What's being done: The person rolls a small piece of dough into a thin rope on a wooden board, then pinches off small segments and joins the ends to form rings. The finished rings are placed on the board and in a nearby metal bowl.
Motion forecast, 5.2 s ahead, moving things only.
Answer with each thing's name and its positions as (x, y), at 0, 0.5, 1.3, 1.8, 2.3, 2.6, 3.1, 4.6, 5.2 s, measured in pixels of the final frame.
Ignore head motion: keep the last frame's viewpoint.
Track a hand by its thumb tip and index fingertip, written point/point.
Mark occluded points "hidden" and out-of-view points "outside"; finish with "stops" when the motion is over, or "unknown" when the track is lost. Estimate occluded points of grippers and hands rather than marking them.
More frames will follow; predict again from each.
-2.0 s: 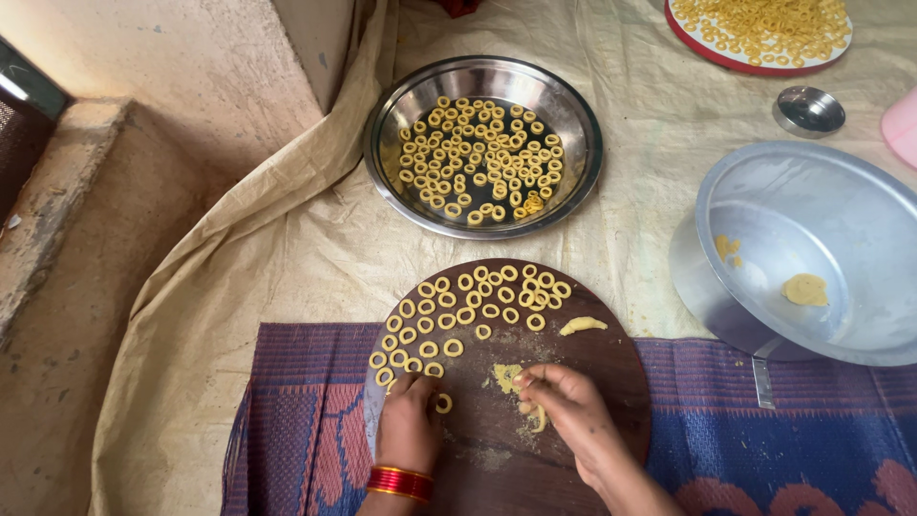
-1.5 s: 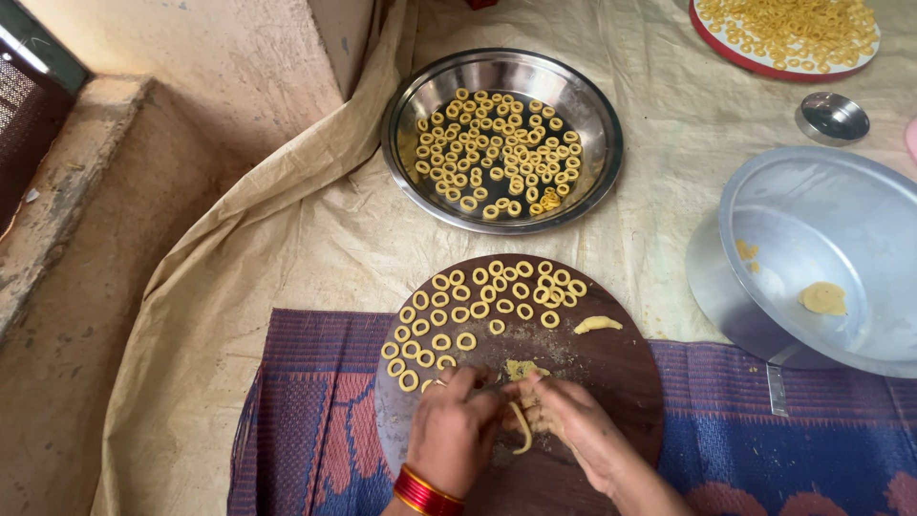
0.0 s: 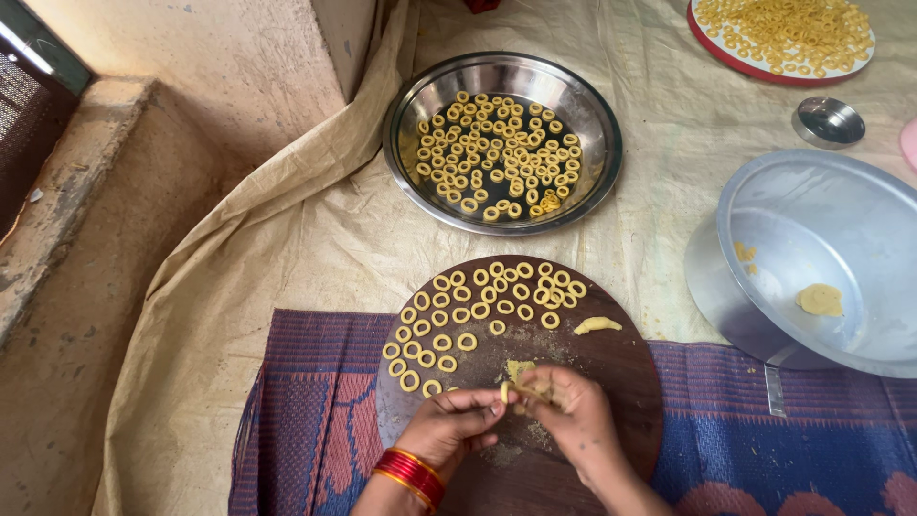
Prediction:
short dough strand: (524, 390) (516, 408) (560, 394) (558, 398) (549, 398) (511, 391) (518, 405) (526, 406) hidden
small dough ring: (504, 391) (499, 391) hidden hidden (387, 392) (390, 391) stops
left hand: (495, 409)/(503, 400) (496, 406)/(497, 390) (446, 385)/(453, 387) (389, 380)/(381, 389) (376, 389)/(381, 384) (412, 384)/(414, 374) (487, 412)/(495, 406) (494, 413)/(501, 395) (495, 414)/(500, 409)
right hand: (526, 404)/(517, 377) (514, 406)/(503, 408) (567, 365)/(557, 367) (561, 368)/(551, 372) (545, 378)/(538, 376) (522, 402)/(507, 388) (523, 411)/(514, 384) (517, 412)/(531, 362) (540, 380)/(528, 389)

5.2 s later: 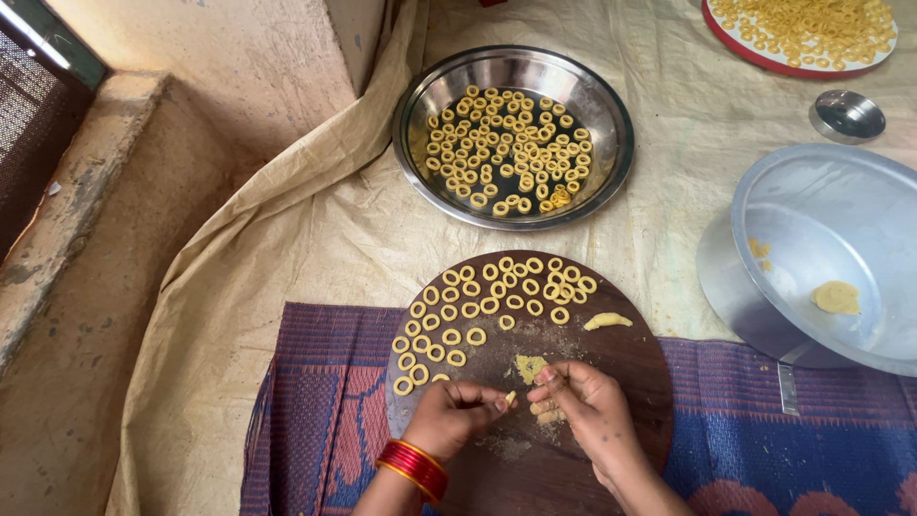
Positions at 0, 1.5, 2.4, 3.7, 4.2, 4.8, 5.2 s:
thick dough piece / rope: (608, 320) (608, 320) (608, 320) hidden hidden (532, 416) (532, 421)
small dough ring: (510, 397) (427, 400) (395, 365) stops
left hand: (501, 407)/(506, 402) (420, 399)/(416, 398) (404, 386)/(395, 379) (393, 402)/(393, 403) (393, 413)/(389, 407) (389, 397)/(376, 374) (412, 399)/(374, 361)
right hand: (547, 373)/(535, 383) (546, 374)/(536, 376) (606, 351)/(599, 350) (479, 442)/(504, 382) (464, 475)/(483, 399) (464, 419)/(483, 351) (458, 443)/(484, 367)

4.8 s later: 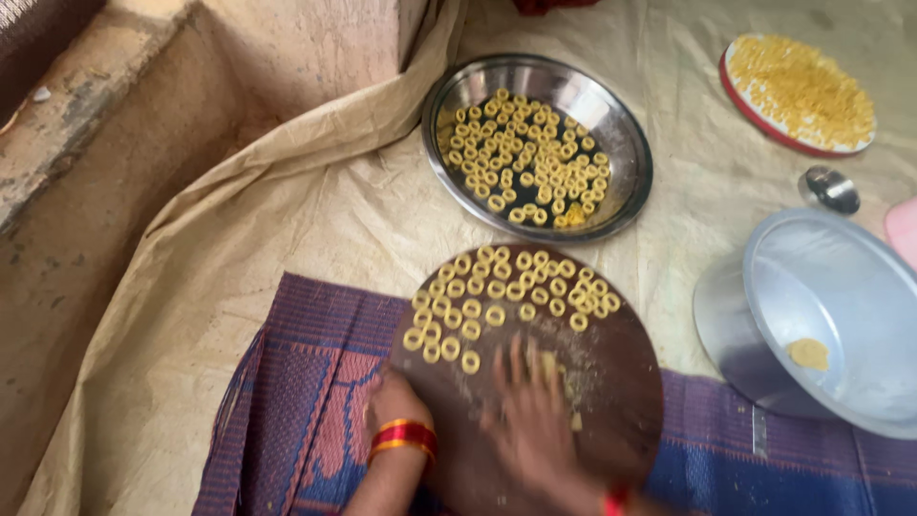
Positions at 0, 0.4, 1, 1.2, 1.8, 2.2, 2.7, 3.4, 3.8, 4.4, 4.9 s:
thick dough piece / rope: (559, 421) (559, 427) (549, 418) (556, 416) (544, 438) (521, 404) (523, 429) (573, 440) (571, 385) (568, 386) (557, 443)
left hand: (393, 386)/(380, 360) (413, 391)/(375, 346) (409, 398)/(371, 351) (397, 382)/(374, 350) (409, 410)/(391, 390) (413, 396)/(405, 382) (413, 388)/(399, 372) (409, 385)/(401, 379) (416, 389)/(407, 378) (422, 390)/(415, 378) (426, 391)/(415, 379)
right hand: (484, 418)/(506, 351) (479, 442)/(506, 367) (567, 402)/(562, 364) (571, 430)/(566, 402) (589, 403)/(571, 379) (505, 370)/(511, 317) (521, 411)/(525, 354) (543, 479)/(537, 422) (478, 376)/(484, 323) (466, 387)/(482, 330) (495, 361)/(499, 349)

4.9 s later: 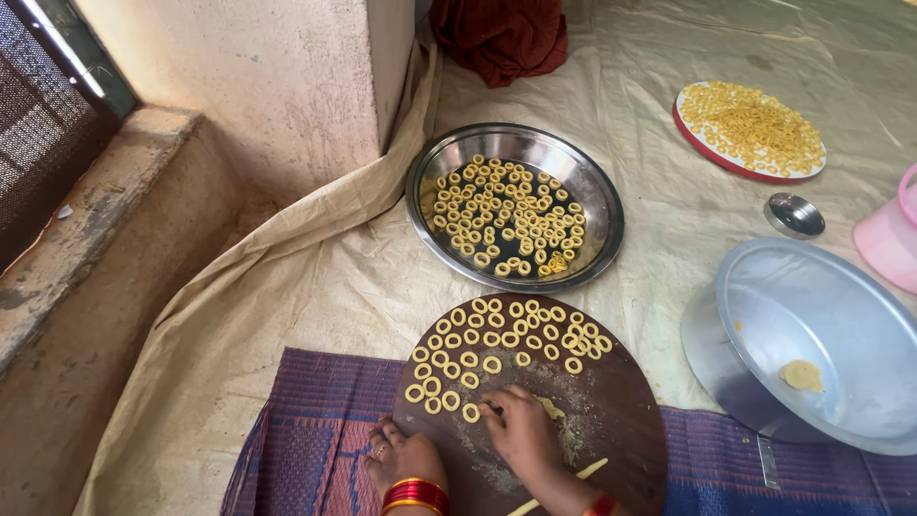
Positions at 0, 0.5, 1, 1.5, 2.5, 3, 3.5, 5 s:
thick dough piece / rope: (562, 487) (562, 487) (562, 487) (560, 484) (539, 483) (503, 437) (509, 479) (555, 482)
small dough ring: (470, 413) (470, 406) (501, 352) stops
left hand: (420, 450)/(410, 439) (420, 447)/(411, 438) (422, 457)/(412, 445) (415, 450)/(409, 439) (417, 440)/(381, 429) stops
right hand: (484, 412)/(487, 400) (478, 404)/(479, 395) (507, 353)/(507, 348) (488, 512)/(478, 464) (448, 501)/(446, 450) (483, 395)/(491, 345) (506, 448)/(509, 395) (585, 480)/(573, 416)

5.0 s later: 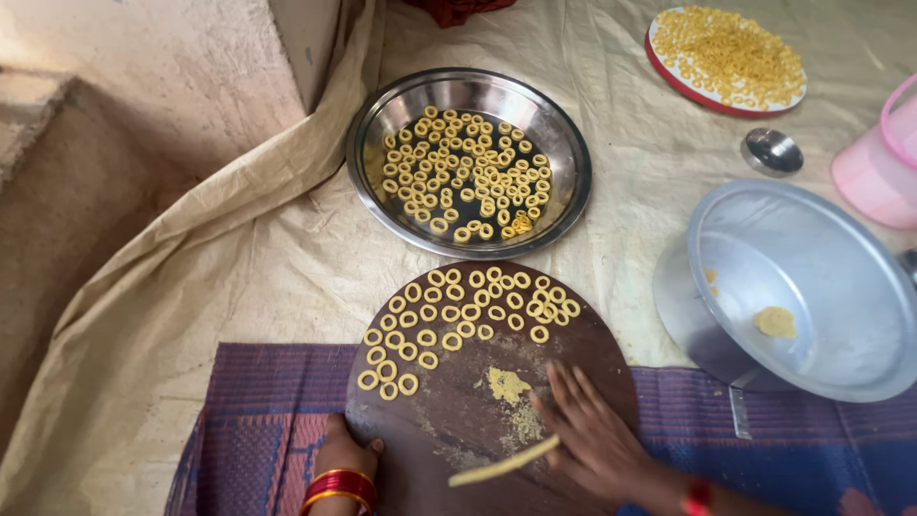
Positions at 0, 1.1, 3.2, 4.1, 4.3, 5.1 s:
thick dough piece / rope: (523, 459) (527, 425) hidden (496, 448) (502, 451) (538, 486)
left hand: (378, 442)/(339, 418) (379, 441)/(340, 419) (362, 412)/(340, 432) (370, 443)/(344, 426) stops
right hand: (551, 459)/(537, 393) (440, 422)/(432, 369) unknown

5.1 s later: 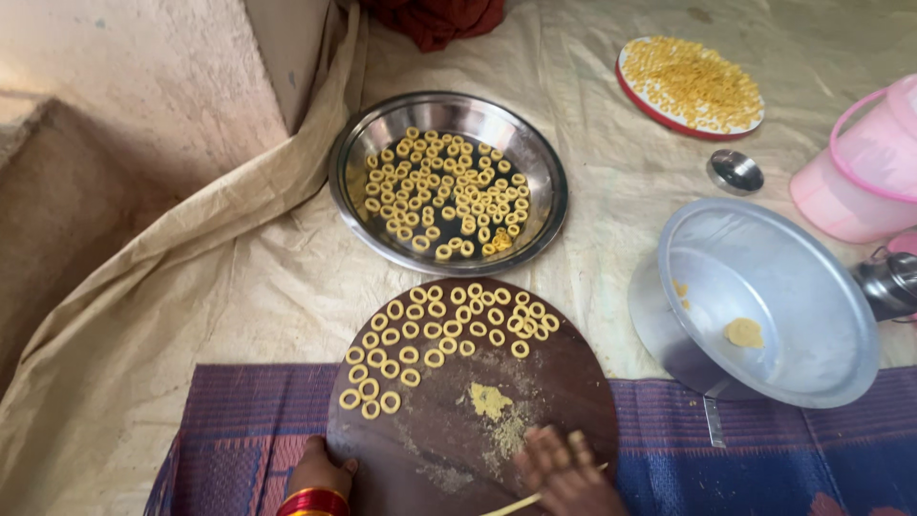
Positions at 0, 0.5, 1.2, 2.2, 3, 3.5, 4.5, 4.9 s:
thick dough piece / rope: (521, 503) (485, 444) (526, 487) (513, 472) (499, 407) (526, 486) (488, 432) (486, 463)
left hand: (351, 464)/(320, 442) (346, 463)/(315, 441) (348, 465)/(319, 441) (356, 460)/(329, 444) (358, 460)/(332, 442) (361, 460)/(333, 445) (319, 411)/(330, 454) (299, 395)/(325, 440)
right hand: (529, 498)/(519, 456) (510, 424)/(512, 361) (556, 477)/(543, 413) (502, 484)/(491, 425) (462, 384)/(457, 331) (513, 480)/(502, 429) (382, 462)/(385, 401) (374, 486)/(363, 431)

